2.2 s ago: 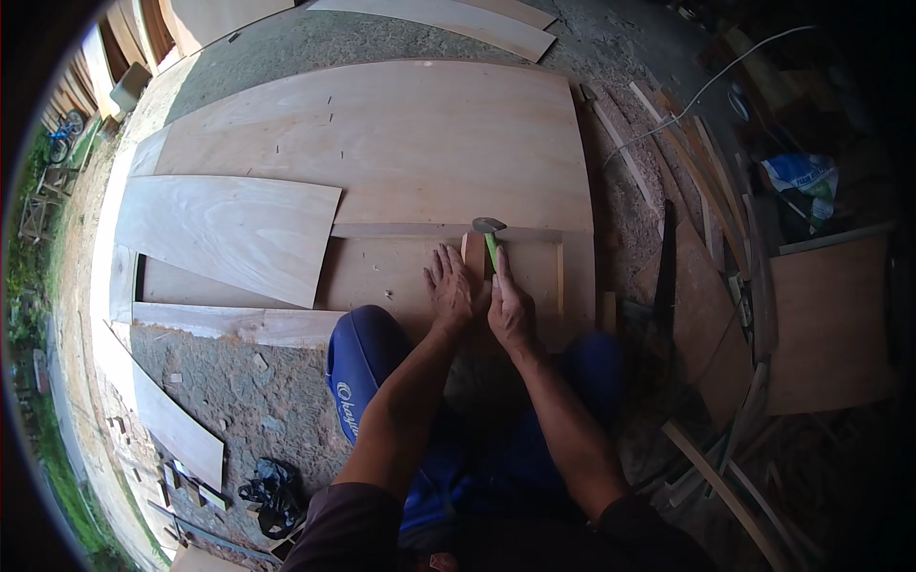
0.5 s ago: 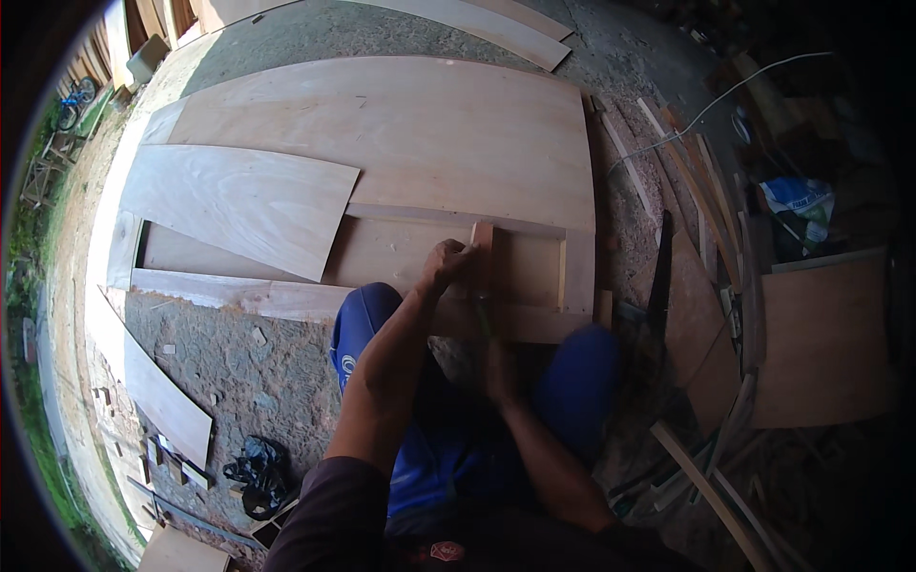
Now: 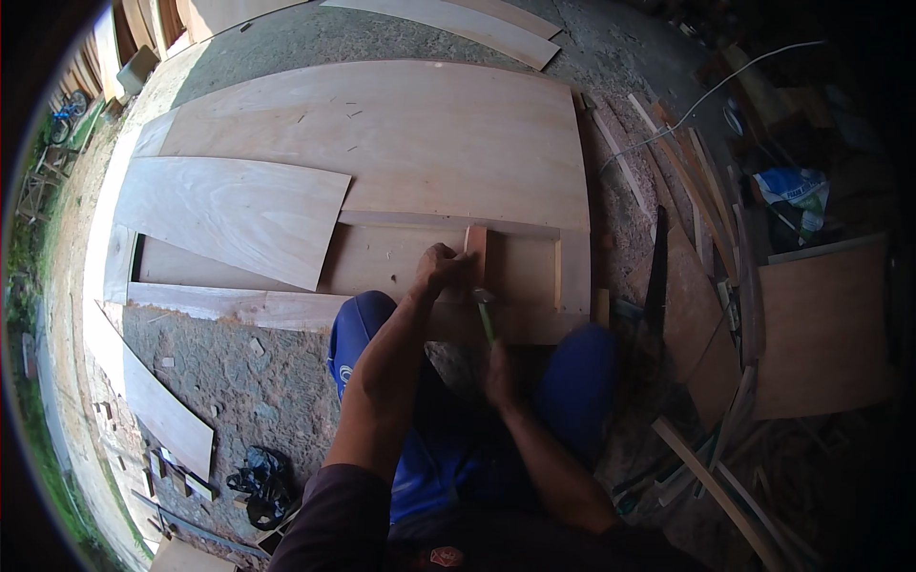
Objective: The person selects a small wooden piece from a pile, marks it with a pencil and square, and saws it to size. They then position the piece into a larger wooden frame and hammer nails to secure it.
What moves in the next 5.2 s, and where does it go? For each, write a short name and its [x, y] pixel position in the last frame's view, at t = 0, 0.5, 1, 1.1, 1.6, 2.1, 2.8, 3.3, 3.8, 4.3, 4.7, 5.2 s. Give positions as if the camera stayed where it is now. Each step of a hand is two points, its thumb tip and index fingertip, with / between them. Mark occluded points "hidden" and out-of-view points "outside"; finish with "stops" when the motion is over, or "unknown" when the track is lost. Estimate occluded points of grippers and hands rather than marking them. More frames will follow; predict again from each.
green-handled hammer: [487, 319] [495, 227] [489, 239] [482, 228] [499, 275] [497, 263] [493, 255] [474, 328] [491, 323] [479, 319] [498, 249] [495, 234]
left hand: [473, 255]/[456, 263] [466, 283]/[450, 287] [471, 285]/[454, 291] [463, 285]/[446, 289] [464, 282]/[450, 290] [464, 279]/[451, 287] [467, 275]/[460, 286] [452, 268]/[438, 278] [470, 268]/[458, 283] [457, 266]/[446, 281] [467, 270]/[449, 278] [470, 274]/[454, 283]
right hand: [485, 350]/[489, 351] [496, 270]/[501, 237] [495, 276]/[497, 247] [491, 263]/[494, 230] [503, 287]/[510, 272] [496, 277]/[502, 262] [494, 298]/[503, 265] [480, 353]/[483, 348] [490, 352]/[498, 351] [479, 349]/[487, 349] [504, 280]/[512, 248] [497, 267]/[503, 233]

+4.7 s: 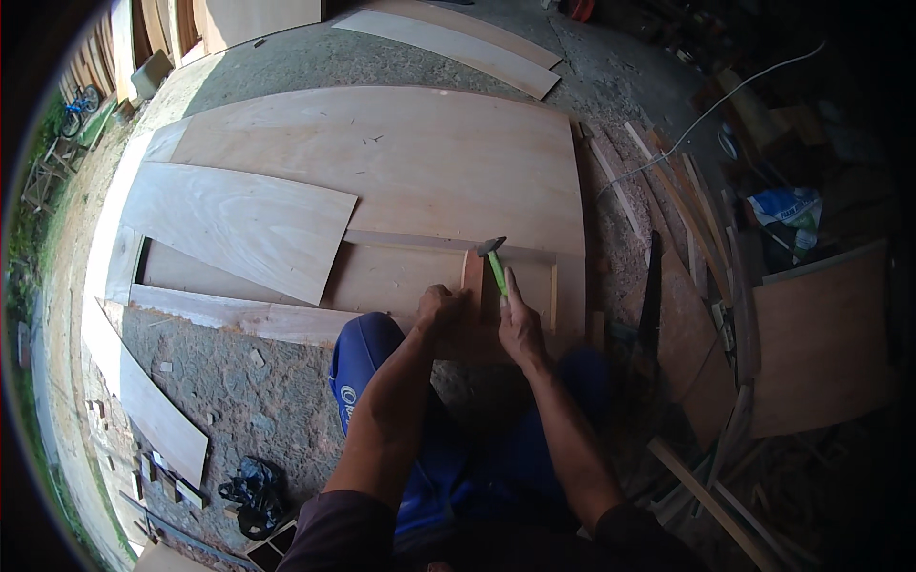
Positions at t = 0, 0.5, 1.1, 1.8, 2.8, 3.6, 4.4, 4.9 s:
green-handled hammer: [498, 270] [495, 256] [496, 253] [490, 259] [499, 260] [493, 311] [498, 336] [488, 340]
right hand: [503, 301]/[511, 270] [496, 288]/[502, 255] [497, 285]/[502, 254] [499, 284]/[501, 254] [501, 296]/[509, 263] [498, 348]/[501, 315] [502, 370]/[502, 340] [496, 377]/[491, 343]

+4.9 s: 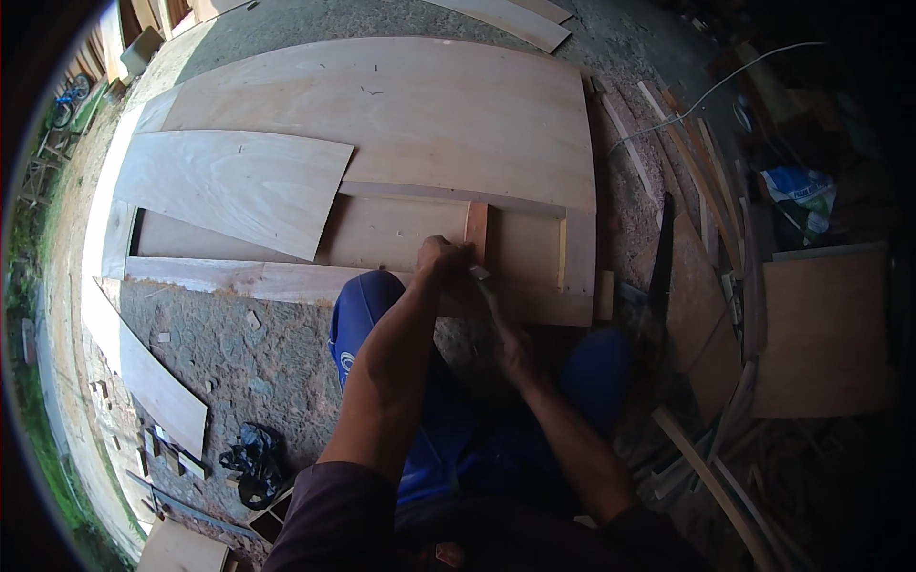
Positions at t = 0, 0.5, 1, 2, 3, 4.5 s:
green-handled hammer: [490, 296] [518, 244] [484, 208] [489, 210] [576, 222] [473, 290]
left hand: [472, 247]/[456, 258] [463, 271]/[439, 265] [465, 274]/[435, 272] [465, 275]/[436, 272] [436, 278]/[406, 273] [434, 265]/[425, 275]
right hand: [497, 335]/[492, 299] [517, 279]/[529, 246] [493, 243]/[497, 207] [498, 244]/[500, 210] [568, 248]/[574, 232] [478, 313]/[486, 319]

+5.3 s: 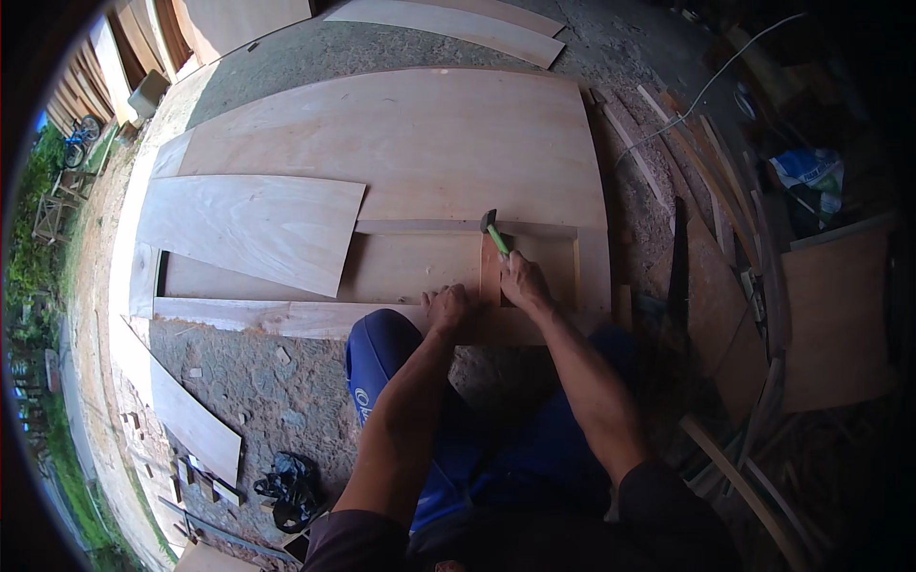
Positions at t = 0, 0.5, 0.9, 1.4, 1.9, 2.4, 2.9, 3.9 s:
green-handled hammer: [497, 239] [503, 250] [522, 285] [512, 294] [514, 293] [509, 296] stops
two-compartment wooden nail box: [306, 550] [306, 550] [306, 550] [309, 552] [328, 534] stops
left hand: [480, 299]/[461, 297] [463, 292]/[455, 292] [429, 304]/[417, 288] [366, 516]/[350, 521] [368, 515]/[362, 511] [360, 510]/[354, 506] [372, 512]/[367, 505] [359, 504]/[357, 507]
right hand: [500, 257]/[510, 265] [503, 261]/[499, 280] [521, 304]/[521, 302] [503, 314]/[512, 310] [505, 310]/[520, 312] [501, 313]/[516, 318] stops

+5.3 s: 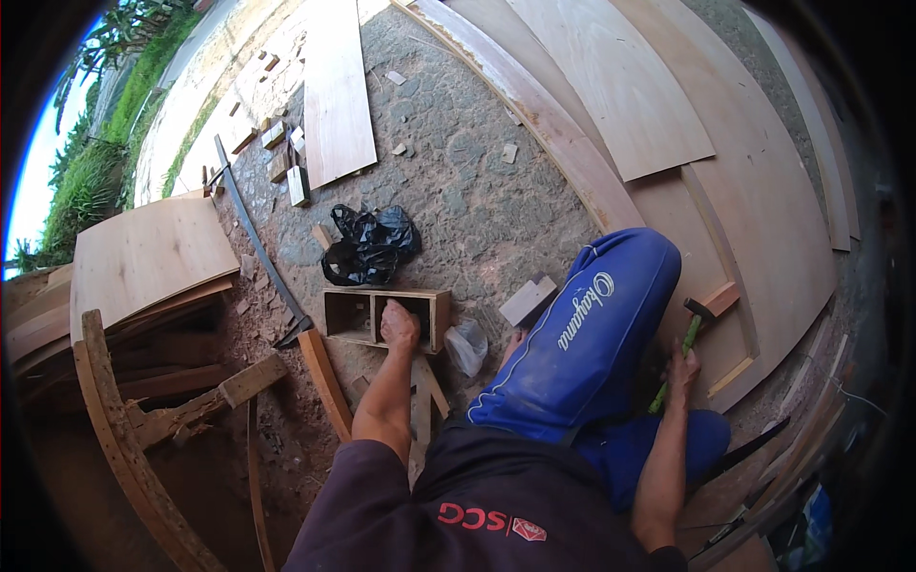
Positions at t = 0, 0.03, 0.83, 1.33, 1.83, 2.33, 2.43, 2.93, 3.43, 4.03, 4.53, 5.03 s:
green-handled hammer: [691, 332] [691, 332] [689, 331] [690, 331] [690, 330] [713, 360] [712, 371] [705, 379] [706, 370] stops
small metal nails: hidden hidden [385, 314] [393, 319] [414, 280] [675, 285] [692, 302] [702, 309] hidden hidden hidden hidden
left hand: [408, 312]/[399, 309] [408, 311]/[399, 309] [396, 313]/[388, 305] [387, 311]/[387, 307] [407, 276]/[412, 276] [675, 271]/[682, 276] [695, 288]/[699, 295] [708, 305]/[703, 314] [684, 318]/[684, 323] [682, 312]/[681, 318] [679, 311]/[680, 314] [675, 306]/[674, 308]
right hand: [678, 336]/[672, 352] [678, 336]/[672, 352] [675, 335]/[670, 347] [676, 334]/[671, 349] [679, 333]/[671, 344] [701, 369]/[684, 377] [701, 378]/[683, 387] [696, 386]/[681, 391] [692, 384]/[697, 376] [693, 375]/[711, 363] [685, 372]/[708, 363] [692, 376]/[708, 365]

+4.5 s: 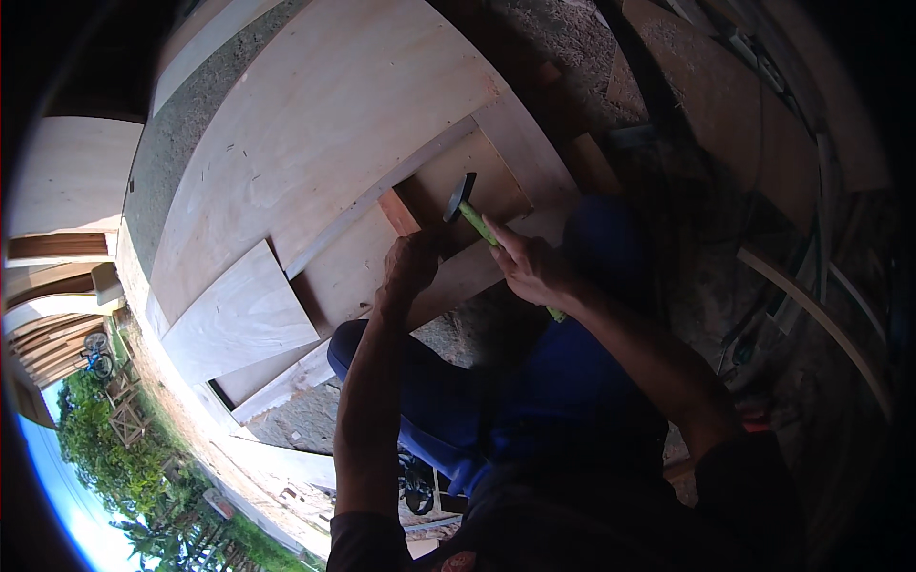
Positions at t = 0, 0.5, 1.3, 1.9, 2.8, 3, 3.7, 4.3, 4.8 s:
green-handled hammer: [478, 223] [484, 220] [480, 203] [479, 221] [470, 223] [471, 198] [481, 128] [494, 85] [464, 216]
left hand: [438, 243]/[445, 234] [434, 245]/[439, 240] [437, 246]/[441, 243] [441, 237]/[430, 229] [443, 233]/[431, 226] [433, 249]/[412, 248] [442, 260]/[429, 268] [442, 264]/[431, 269] [435, 268]/[428, 266]
right hand: [497, 257]/[484, 220] [499, 252]/[488, 218] [493, 248]/[483, 217] [499, 238]/[489, 208] [500, 227]/[481, 201] [500, 227]/[485, 202] [505, 186]/[490, 154] [501, 170]/[488, 134] [506, 218]/[485, 190]

